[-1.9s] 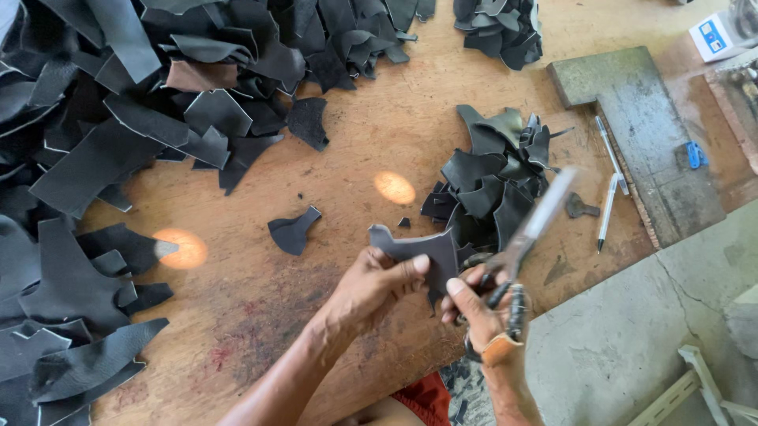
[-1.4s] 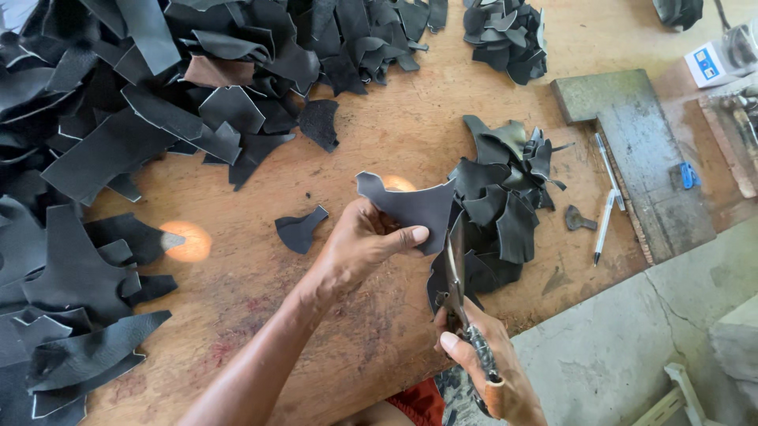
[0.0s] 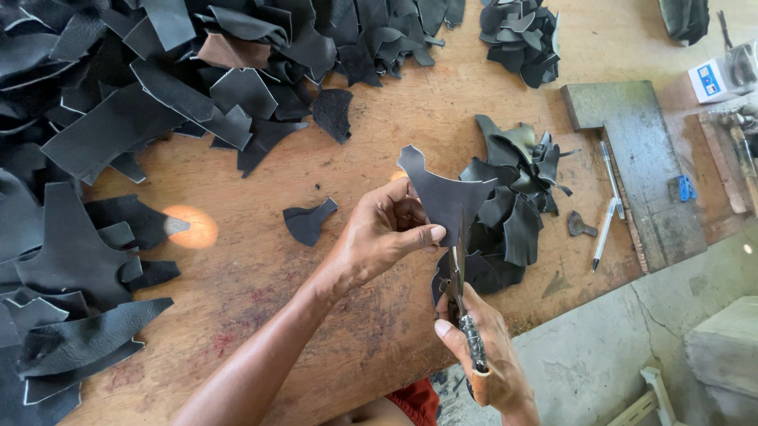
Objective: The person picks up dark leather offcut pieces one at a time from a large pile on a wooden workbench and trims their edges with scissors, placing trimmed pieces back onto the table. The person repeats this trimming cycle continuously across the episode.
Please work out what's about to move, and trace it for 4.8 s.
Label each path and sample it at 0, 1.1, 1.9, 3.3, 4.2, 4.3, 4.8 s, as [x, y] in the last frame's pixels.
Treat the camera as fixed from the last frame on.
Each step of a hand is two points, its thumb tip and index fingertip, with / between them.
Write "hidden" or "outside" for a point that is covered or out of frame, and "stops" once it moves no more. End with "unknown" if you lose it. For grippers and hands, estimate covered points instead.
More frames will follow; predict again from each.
large metal scissors: [459, 290] [452, 273] [455, 277] [468, 282] [464, 283] [464, 283] [463, 290]
dark leather piece, flared shape: [448, 201] [437, 194] [436, 196] [451, 217] [442, 218] stops
left hand: [441, 231]/[439, 209] [426, 215]/[427, 212] [429, 218]/[428, 216] [443, 230]/[453, 224] [439, 230]/[449, 225] [438, 231]/[448, 226] [439, 237]/[445, 233]
right hand: [438, 321]/[443, 312] [440, 305]/[441, 307] [445, 306]/[446, 313] [453, 315]/[441, 291] [451, 316]/[446, 313] [450, 317]/[445, 313] [444, 315]/[440, 315]

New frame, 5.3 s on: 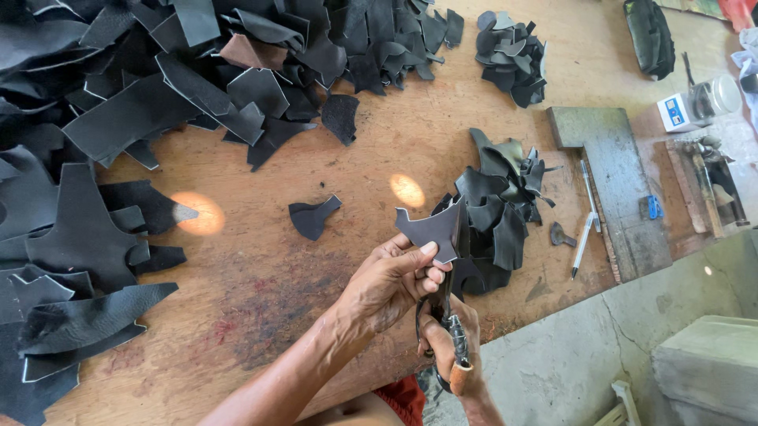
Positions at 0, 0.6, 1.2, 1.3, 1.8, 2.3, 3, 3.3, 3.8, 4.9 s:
large metal scissors: [447, 302] [442, 290] [448, 285] [448, 285] [449, 289] [449, 288] [449, 290] [444, 293] [446, 291] [450, 281]
dark leather piece, flared shape: [434, 230] [428, 234] [425, 231] [425, 231] [424, 234] [425, 235] [421, 236] [418, 239] [422, 242] [440, 214]
left hand: [429, 243]/[437, 242] [434, 236]/[433, 248] [432, 231]/[431, 245] [432, 230]/[431, 243] [438, 230]/[439, 228] [436, 229]/[441, 226] [433, 232]/[438, 229] [433, 234]/[435, 235] [436, 240]/[435, 242] [440, 232]/[441, 229]
right hand: [425, 315]/[421, 317] [423, 304]/[419, 291] [431, 307]/[431, 315] [431, 309]/[431, 315] [431, 310]/[430, 314] [434, 312]/[432, 315] [434, 314]/[433, 321] [432, 318]/[430, 322] [433, 317]/[434, 323] [430, 310]/[428, 296]

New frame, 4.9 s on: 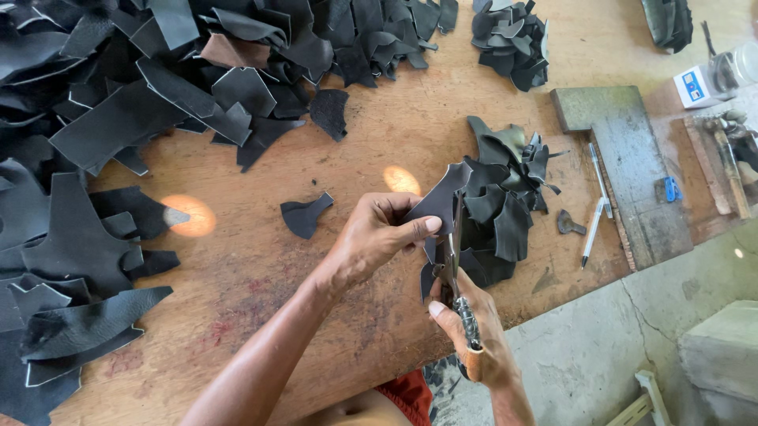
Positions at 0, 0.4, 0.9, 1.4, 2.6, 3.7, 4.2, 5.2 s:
large metal scissors: [452, 275] [453, 274] [455, 273] [457, 278] [457, 262] [454, 289] [445, 301] [445, 276]
dark leather piece, flared shape: [438, 207] [441, 204] [444, 201] [449, 202] [457, 204] [439, 232] [424, 237] [429, 206]
left hand: [438, 225]/[440, 222] [438, 218]/[442, 221] [439, 215]/[442, 225] [442, 217]/[442, 224] [450, 203]/[457, 203] [439, 228]/[444, 225] [423, 245]/[425, 241] [429, 218]/[435, 218]
right hand: [432, 305]/[431, 291] [435, 301]/[429, 282] [439, 301]/[437, 301] [442, 302]/[445, 305] [441, 289]/[437, 288] [442, 311]/[444, 318] [432, 320]/[434, 331] [430, 305]/[426, 293]

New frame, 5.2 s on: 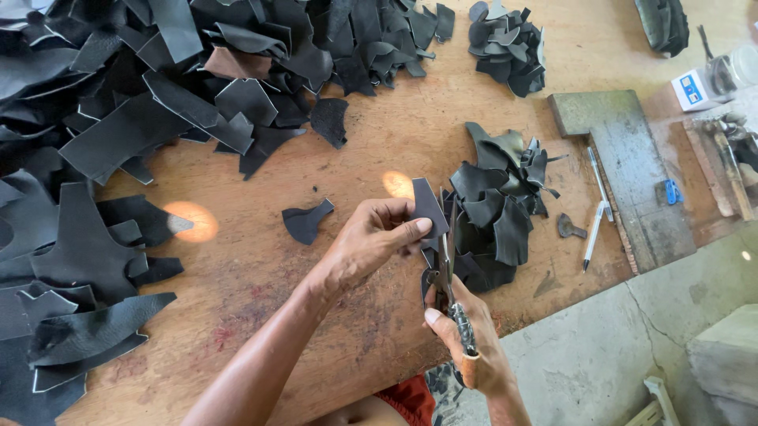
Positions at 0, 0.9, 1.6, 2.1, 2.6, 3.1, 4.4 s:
large metal scissors: [447, 282] [452, 268] [456, 270] [458, 274] [448, 273] [451, 268] [457, 272]
dark leather piece, flared shape: [429, 213] [436, 206] [441, 204] [441, 204] [438, 203] [444, 207] [448, 227]
left hand: [429, 224]/[435, 224] [435, 220]/[436, 229] [439, 215]/[442, 227] [438, 218]/[445, 219] [431, 208]/[441, 210] [438, 211]/[446, 214] [442, 219]/[443, 218]
right hand: [431, 312]/[428, 300] [436, 300]/[429, 281] [440, 299]/[439, 298] [444, 304]/[444, 308] [432, 302]/[434, 308] [436, 297]/[433, 293] [441, 302]/[432, 263]

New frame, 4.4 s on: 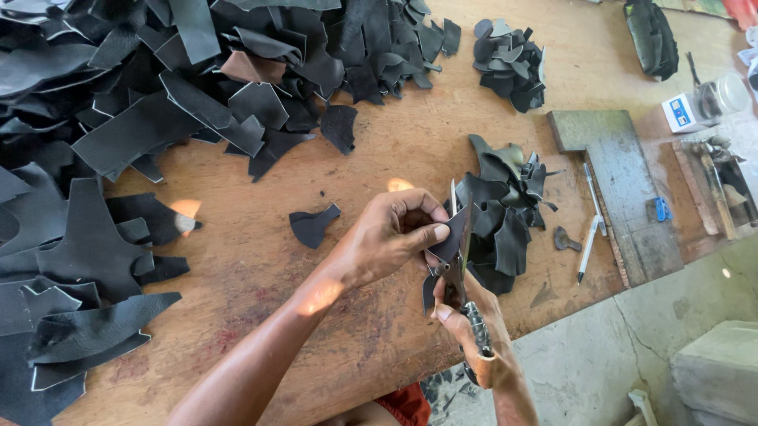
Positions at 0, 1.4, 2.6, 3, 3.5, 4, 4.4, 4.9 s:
large metal scissors: [457, 282] [450, 296] [423, 327] [421, 322] [445, 321] [468, 321] [473, 334] [462, 323]
dark leather piece, flared shape: [450, 237] [446, 242] [426, 273] [410, 270] [331, 206] [336, 212] stops
small dark leather scrap: hidden hidden hidden hidden [420, 261] [413, 251] [403, 320] [396, 319]
narrow dark leather scrap: hidden hidden hidden hidden hidden [442, 256] [442, 256] [411, 275]
left hand: [445, 229]/[445, 228] [436, 242]/[438, 242] [419, 258]/[417, 273] [404, 270]/[402, 269] [338, 248]/[341, 217] [382, 252]/[406, 245] [396, 331]/[397, 296] [373, 285]/[373, 274]
right hand: [441, 311]/[432, 272] [436, 317]/[431, 317] [410, 350]/[405, 350] [405, 345]/[403, 352] [424, 341]/[422, 347] [445, 336]/[444, 344] [448, 346]/[448, 356] [439, 336]/[438, 343]

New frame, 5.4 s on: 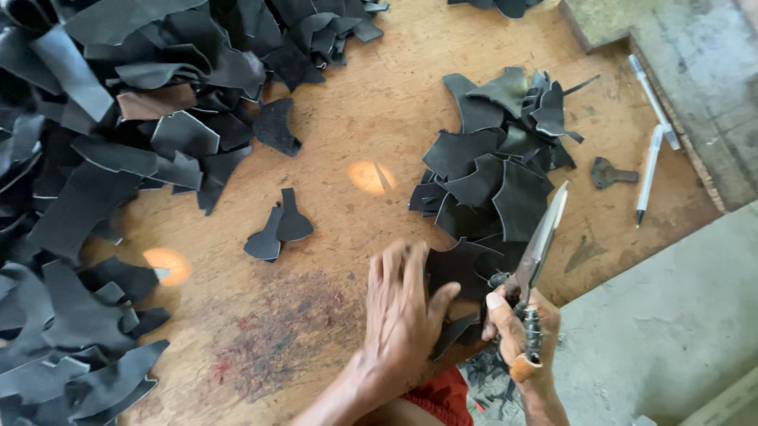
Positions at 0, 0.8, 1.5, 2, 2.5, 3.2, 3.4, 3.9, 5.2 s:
large metal scissors: [522, 282] [527, 311] [504, 293] [492, 274] [490, 260] [491, 262] [491, 255] [494, 270] [475, 276]
dark leather piece with pointed prongs: [457, 267] [442, 256] [391, 217] [390, 217] [390, 210] [395, 206] [391, 204] [380, 210] [381, 219]
left hand: [449, 292]/[420, 252] [439, 267]/[427, 240] [413, 241]/[408, 208] [412, 236]/[406, 206] [403, 238]/[410, 203] [405, 227]/[415, 217] [416, 222]/[418, 206] [421, 220]/[424, 212] [431, 233]/[421, 209]
right hand: [493, 300]/[495, 298] [495, 334]/[500, 336] [485, 333]/[485, 324] [476, 306]/[483, 311] [485, 293]/[490, 300] [486, 290]/[492, 301] [488, 289]/[494, 298] [480, 307]/[483, 307] [460, 308]/[468, 309]

